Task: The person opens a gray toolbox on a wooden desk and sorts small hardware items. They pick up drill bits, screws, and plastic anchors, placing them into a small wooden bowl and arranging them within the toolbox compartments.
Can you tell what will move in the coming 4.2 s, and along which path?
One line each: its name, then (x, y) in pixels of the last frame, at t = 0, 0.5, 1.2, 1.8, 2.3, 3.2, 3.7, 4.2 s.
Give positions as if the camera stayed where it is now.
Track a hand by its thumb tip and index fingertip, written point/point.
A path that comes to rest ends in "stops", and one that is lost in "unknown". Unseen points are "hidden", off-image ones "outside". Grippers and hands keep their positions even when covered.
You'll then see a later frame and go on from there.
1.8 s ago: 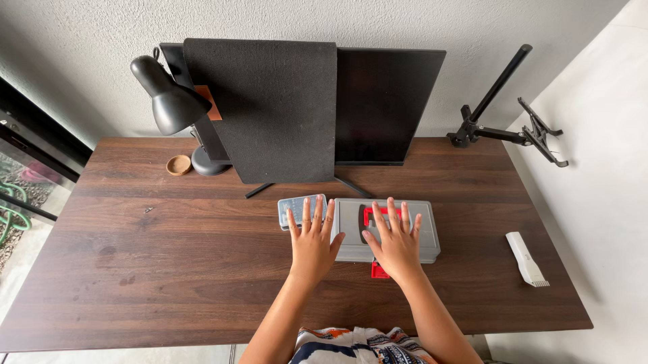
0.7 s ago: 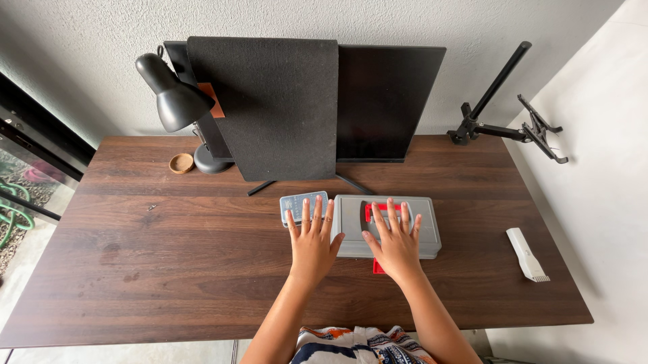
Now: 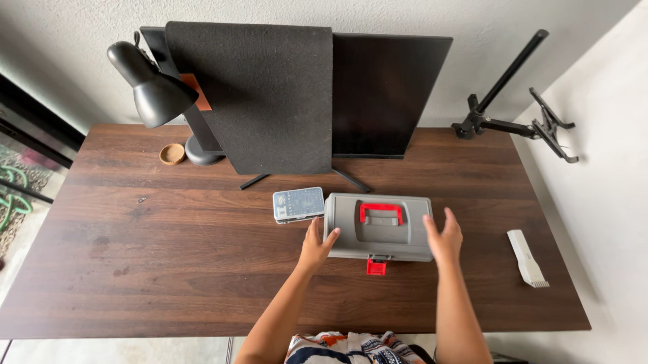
gray toolbox with red handle and latch: (379, 226) (390, 241) (277, 216) (187, 223) (179, 217) (185, 220) (182, 221) (187, 220)
left hand: (338, 230)/(315, 216) (349, 231)/(333, 230) (216, 217)/(212, 216) (134, 237)/(144, 237) (140, 234)/(116, 229) (160, 261)/(149, 237) (156, 261)/(147, 237) (188, 265)/(186, 247)
right hand: (426, 215)/(448, 206) (443, 235)/(431, 239) (331, 201)/(334, 204) (232, 197)/(236, 203) (202, 236)/(210, 238) (208, 248)/(218, 252) (203, 257)/(209, 250) (208, 254)/(211, 251)

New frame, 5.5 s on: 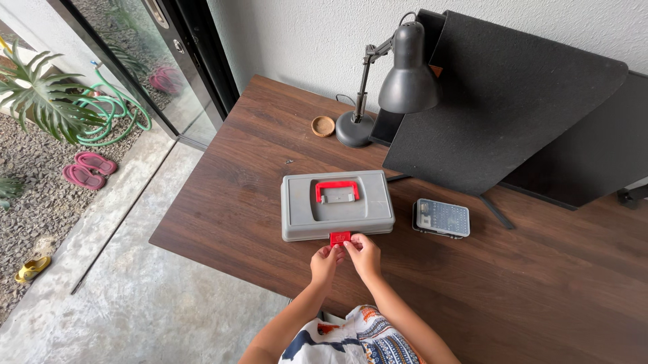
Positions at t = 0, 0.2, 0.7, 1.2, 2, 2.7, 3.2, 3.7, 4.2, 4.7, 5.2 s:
gray toolbox with red handle and latch: (337, 204) (336, 204) (336, 204) (336, 205) (337, 203) (338, 203) (336, 203) (337, 205) (339, 226) (328, 216) (311, 221)
left hand: (336, 245)/(338, 246) (336, 242)/(339, 243) (336, 245)/(339, 243) (330, 245)/(327, 241) (331, 242)/(328, 239) (333, 241)/(331, 235) (332, 254)/(331, 244) (295, 249)/(281, 226) (286, 257)/(277, 235) (263, 179)/(259, 171) (235, 191)/(231, 192)
right hand: (346, 240)/(351, 238) (345, 242)/(351, 240) (342, 242)/(343, 232) (342, 243)/(342, 235) (344, 243)/(351, 244) (352, 230)/(350, 239) (345, 248)/(348, 241) (386, 239)/(394, 221) (396, 257)/(404, 238) (376, 150)/(378, 139) (381, 186)/(386, 179)

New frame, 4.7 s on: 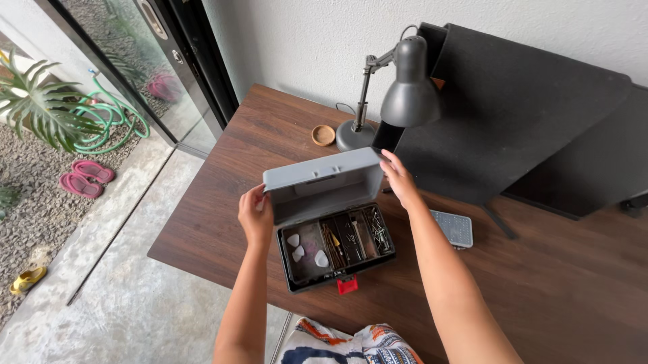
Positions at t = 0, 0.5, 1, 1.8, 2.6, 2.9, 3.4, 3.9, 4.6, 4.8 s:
gray toolbox with red handle and latch: (332, 231) (314, 234) (319, 231) (306, 224) (307, 214) (306, 212) (308, 217) (306, 215) stops
left hand: (267, 194)/(263, 186) (237, 204)/(234, 205) (270, 262)/(273, 259) (263, 254)/(259, 256) (254, 206)/(250, 206) (253, 191)/(249, 192) (256, 211)/(252, 211) (252, 202)/(250, 203) (252, 185)/(248, 185) (252, 188)/(245, 185)
right hand: (381, 163)/(381, 152) (385, 198)/(390, 192) (390, 230)/(385, 219) (363, 238)/(369, 238) (357, 190)/(359, 191) (351, 175)/(354, 176) (357, 189)/(360, 190) (352, 184)/(355, 185) (344, 169)/(347, 169) (345, 169)/(348, 168)

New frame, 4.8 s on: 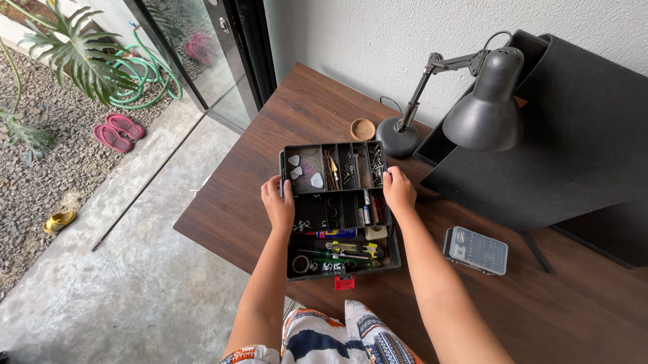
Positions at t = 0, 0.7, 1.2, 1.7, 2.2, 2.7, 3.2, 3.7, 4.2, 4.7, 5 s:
bunch of small white cable clips: (303, 224) (303, 224) (303, 224) hidden hidden hidden hidden (349, 237) (355, 237) (354, 230) (353, 232)
left hand: (288, 182)/(280, 177) (293, 261)/(281, 246) (290, 260)/(280, 242) (319, 232)/(315, 215) (325, 231)/(315, 219) (324, 221)/(313, 222) (328, 200)/(326, 215) (300, 194)/(316, 198) (327, 233)/(325, 219) (330, 221)/(327, 215) (343, 217)/(340, 213)
right hand: (385, 173)/(389, 173) (399, 245)/(403, 233) (397, 255)/(404, 240) (344, 242)/(345, 227) (328, 228)/(330, 214) (335, 222)/(335, 213) (356, 210)/(348, 208) (367, 214)/(348, 206) (372, 220)/(356, 215) (373, 213)/(353, 207) (367, 214)/(349, 209)

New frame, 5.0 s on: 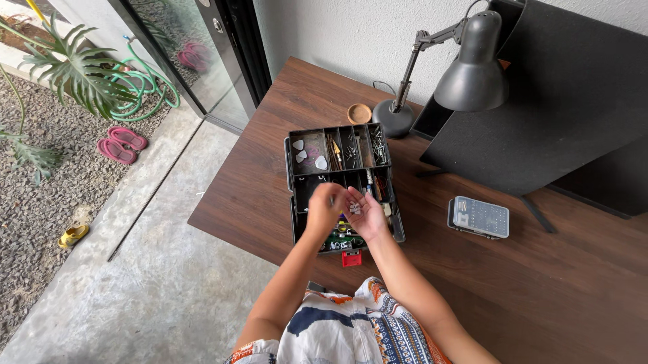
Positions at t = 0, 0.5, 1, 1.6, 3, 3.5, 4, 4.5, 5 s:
bunch of small white cable clips: (355, 208) (359, 209) (354, 212) (367, 210) (366, 218) (354, 218) (358, 220) (354, 223) (372, 229)
left hand: (344, 194)/(341, 190) (319, 193)/(320, 179) (349, 214)/(350, 205) (321, 190)/(322, 186) (316, 193)/(305, 178) (346, 215)/(350, 207) (319, 211)/(312, 208) (343, 218)/(343, 211) (328, 186)/(314, 175)
right hand: (367, 191)/(349, 188) (374, 192)/(355, 191) (363, 195)/(345, 194) (376, 192)/(366, 196) (371, 197)/(361, 200) (361, 199)/(349, 200) (364, 199)/(354, 203) (360, 203)/(349, 207) (375, 207)/(369, 217)

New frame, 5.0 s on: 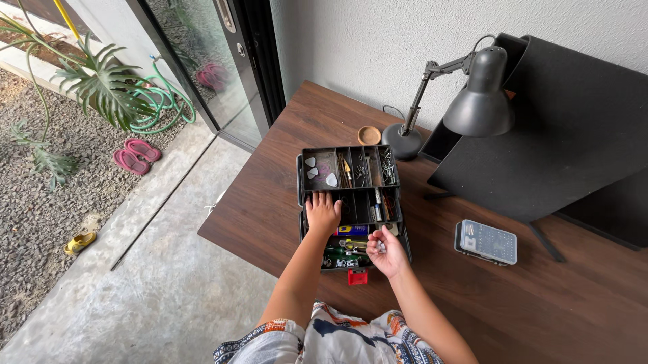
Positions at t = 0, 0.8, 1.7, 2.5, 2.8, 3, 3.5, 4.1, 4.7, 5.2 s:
bunch of small white cable clips: (381, 246) (431, 247) hidden hidden (427, 238) (427, 238) (427, 238) hidden hidden hidden
left hand: (339, 202)/(326, 191) (359, 236)/(357, 220) (352, 276)/(356, 271) (333, 204)/(332, 197) (330, 197)/(331, 190) (330, 193)/(329, 185) (326, 190)/(331, 186) stops
right hand: (384, 226)/(378, 235) (423, 235)/(422, 232) (417, 241)/(421, 226) (345, 173)/(352, 164) (345, 175)/(354, 167) (346, 175)/(355, 168) (348, 172)/(354, 168) (347, 177)/(351, 158) (347, 172)/(349, 158) (343, 164)/(345, 156)

